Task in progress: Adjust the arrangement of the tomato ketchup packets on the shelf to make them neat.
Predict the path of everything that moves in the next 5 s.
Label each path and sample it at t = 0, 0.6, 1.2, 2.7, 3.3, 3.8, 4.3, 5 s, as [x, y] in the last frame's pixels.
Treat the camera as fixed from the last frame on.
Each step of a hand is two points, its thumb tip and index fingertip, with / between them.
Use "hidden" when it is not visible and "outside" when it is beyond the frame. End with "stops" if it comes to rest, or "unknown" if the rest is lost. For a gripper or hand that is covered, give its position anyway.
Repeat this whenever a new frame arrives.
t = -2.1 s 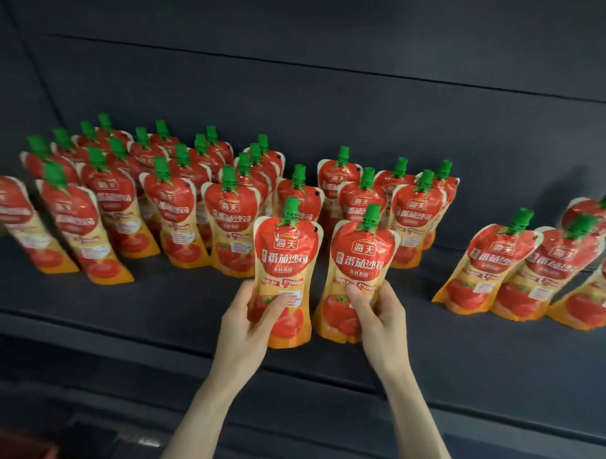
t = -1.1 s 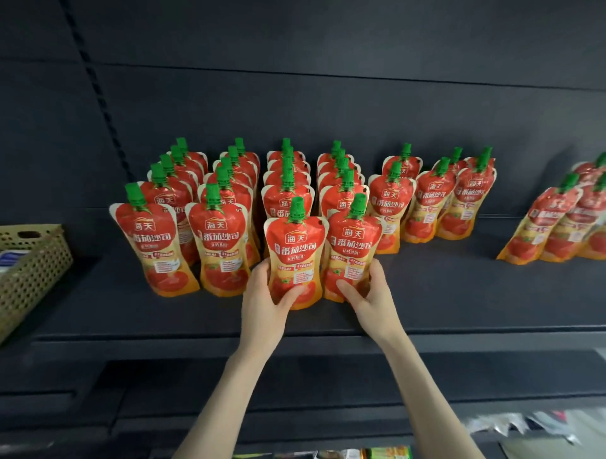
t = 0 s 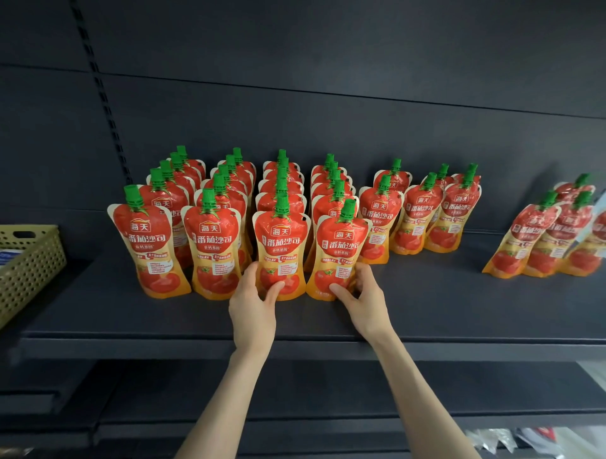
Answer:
red ketchup pouch with green cap: [378, 222] [378, 222] [378, 222] [388, 219] [384, 215] [379, 215] [378, 213] [374, 210]
red ketchup pouch with green cap: [392, 183] [392, 183] [392, 183] [392, 183] [392, 183] [392, 183] [392, 183] [389, 197]
red ketchup pouch with green cap: [418, 218] [418, 218] [418, 218] [422, 219] [431, 219] [454, 223] [461, 223] [461, 223]
left hand: [284, 279]/[259, 260] [283, 281]/[259, 262] [279, 298]/[269, 285] [406, 229]/[371, 219] [396, 224]/[370, 214] [392, 225]/[363, 214] [386, 221]/[358, 209] [379, 221]/[354, 213]
right hand: [332, 282]/[344, 264] [331, 281]/[343, 262] [354, 282]/[363, 270] [422, 226]/[426, 212] [428, 230]/[435, 216] [448, 233]/[456, 219] [464, 231]/[478, 219] [385, 210]/[393, 200]

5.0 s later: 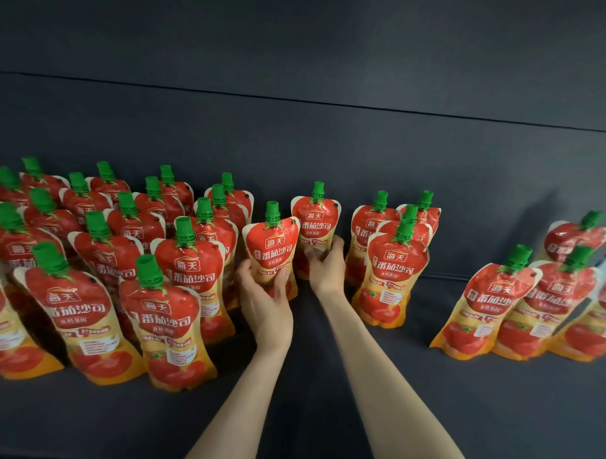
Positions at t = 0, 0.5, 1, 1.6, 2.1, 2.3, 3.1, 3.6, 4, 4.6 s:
red ketchup pouch with green cap: [273, 254] [285, 241] [287, 238] [287, 234] [287, 233] [286, 233] [286, 231] [287, 218] stops
red ketchup pouch with green cap: [314, 232] [335, 238] [337, 239] [339, 237] [340, 237] [340, 237] [338, 236] [341, 220] stops
red ketchup pouch with green cap: [391, 279] [391, 279] [391, 279] [391, 279] [391, 279] [391, 279] [391, 279] [391, 279] [400, 289] [396, 308]
left hand: [283, 268]/[251, 255] [290, 253]/[266, 240] [294, 246]/[273, 230] [291, 248]/[271, 228] [292, 249]/[270, 230] [292, 248]/[270, 230] [292, 253]/[277, 235] [340, 287]/[342, 276] [416, 301]/[387, 281] [413, 325]/[403, 314]
right hand: [308, 248]/[325, 234] [331, 249]/[348, 237] [333, 249]/[353, 237] [331, 252]/[354, 236] [332, 252]/[355, 235] [332, 253]/[354, 234] [330, 256]/[357, 232] [358, 294]/[351, 282] [496, 329]/[507, 315] [467, 325]/[482, 322]

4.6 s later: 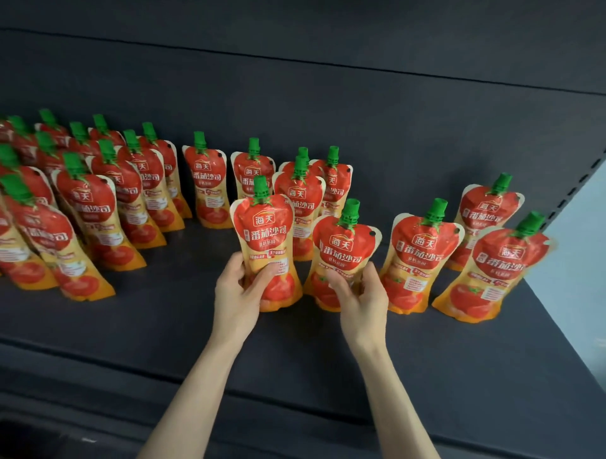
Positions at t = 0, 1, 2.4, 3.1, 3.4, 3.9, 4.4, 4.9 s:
red ketchup pouch with green cap: [267, 250] [196, 212] [196, 198] [191, 197] [183, 184] stops
red ketchup pouch with green cap: [295, 170] [295, 170] [295, 170] [295, 170] [295, 170] [295, 170] [298, 197] [304, 210]
red ketchup pouch with green cap: [301, 206] [301, 206] [301, 206] [301, 206] [301, 206] [307, 217] [347, 223] [347, 226]
red ketchup pouch with green cap: [341, 260] [238, 217] [238, 204] [236, 203] [229, 188] stops
left hand: [277, 265]/[269, 255] [196, 232]/[180, 217] [195, 220]/[181, 203] [193, 222]/[179, 204] [197, 228]/[195, 217] [266, 225]/[266, 216] [302, 216]/[276, 198] [299, 222]/[290, 215]
right hand: [328, 270]/[339, 268] [233, 239]/[254, 226] [239, 226]/[262, 211] [240, 227]/[267, 212] [267, 229]/[277, 225] [302, 224]/[309, 225] [342, 233]/[353, 228] [343, 234]/[354, 228]

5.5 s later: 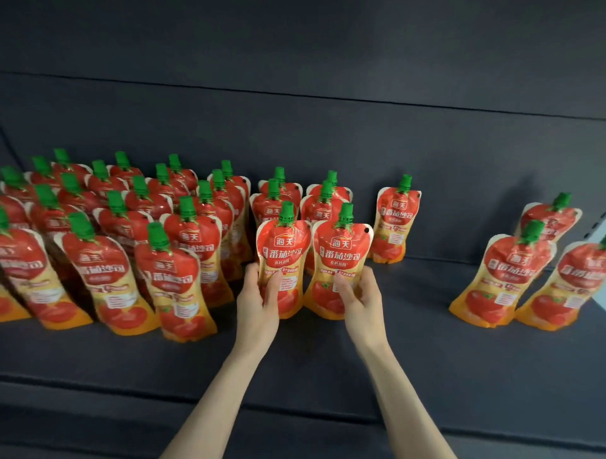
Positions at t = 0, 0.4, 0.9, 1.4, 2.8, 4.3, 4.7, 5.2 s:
red ketchup pouch with green cap: [282, 263] [265, 262] [264, 253] [262, 249] [261, 225] stops
red ketchup pouch with green cap: [338, 267] [323, 270] [323, 257] [319, 256] [322, 236] stops
red ketchup pouch with green cap: [503, 279] [503, 279] [503, 279] [503, 279] [503, 279] [311, 321] [255, 294] [264, 280]
red ketchup pouch with green cap: [568, 284] [568, 284] [568, 284] [568, 284] [568, 284] [381, 314] [321, 297] [323, 285]
left hand: [279, 271]/[273, 261] [273, 285]/[259, 266] [276, 276]/[246, 252] [274, 273]/[247, 251] [380, 308]/[379, 295] [319, 338]/[309, 320] [262, 310]/[257, 292] [269, 307]/[248, 278]
right hand: [338, 275]/[337, 269] [312, 294]/[330, 275] [315, 280]/[335, 263] [315, 281]/[329, 266] [458, 308]/[459, 302] [376, 330]/[367, 320] [311, 314]/[320, 304] [312, 313]/[330, 296]

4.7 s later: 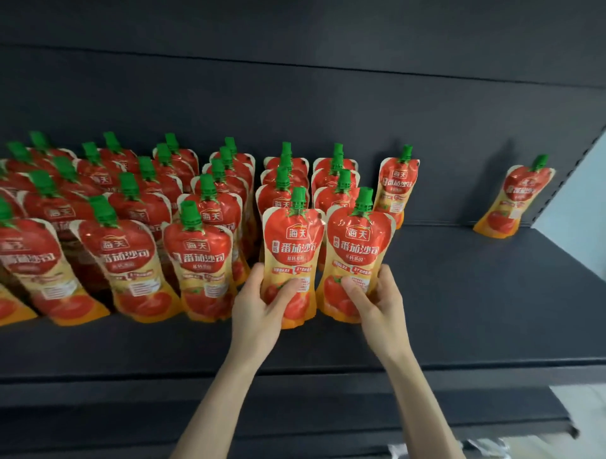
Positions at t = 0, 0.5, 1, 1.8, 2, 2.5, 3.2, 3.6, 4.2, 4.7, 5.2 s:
red ketchup pouch with green cap: [396, 189] [396, 189] [396, 189] [396, 189] [396, 189] [396, 189] [396, 189] [395, 190] [485, 217] [396, 354] [290, 357]
red ketchup pouch with green cap: [292, 265] [289, 253] [284, 246] [281, 244] [281, 244] [281, 226] stops
red ketchup pouch with green cap: [353, 262] [345, 253] [339, 247] [341, 246] [341, 246] [347, 228] stops
red ketchup pouch with green cap: [514, 201] [514, 201] [514, 201] [514, 201] [514, 201] [514, 201] [514, 201] [511, 199] [521, 211] [451, 335] [376, 341]
left hand: [301, 279]/[289, 264] [298, 278]/[271, 254] [288, 271]/[259, 249] [298, 268]/[254, 246] [297, 268]/[254, 247] [304, 289]/[266, 261] [430, 225]/[400, 209] [407, 209]/[367, 205] [493, 234]/[465, 225] [407, 371]/[379, 350] [307, 367]/[289, 333]
right hand: [345, 279]/[350, 269] [338, 280]/[353, 262] [335, 274]/[348, 257] [337, 272]/[349, 254] [337, 272]/[348, 254] [349, 278]/[364, 255] [502, 228]/[501, 219] [495, 212]/[523, 200] [519, 222]/[514, 221] [452, 350]/[442, 341] [369, 362]/[375, 353]

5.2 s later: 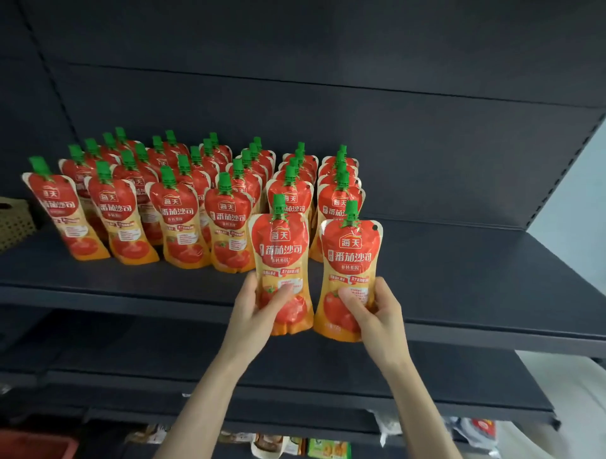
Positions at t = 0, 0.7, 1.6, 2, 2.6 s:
red ketchup pouch with green cap: [282, 272] [282, 243] [286, 234] stops
red ketchup pouch with green cap: [347, 277] [340, 246] [338, 239] stops
left hand: [294, 285]/[284, 263] [288, 264]/[277, 246] [286, 259]/[265, 244] stops
right hand: [341, 291]/[348, 288] [326, 269]/[339, 253] [329, 264]/[346, 247] stops

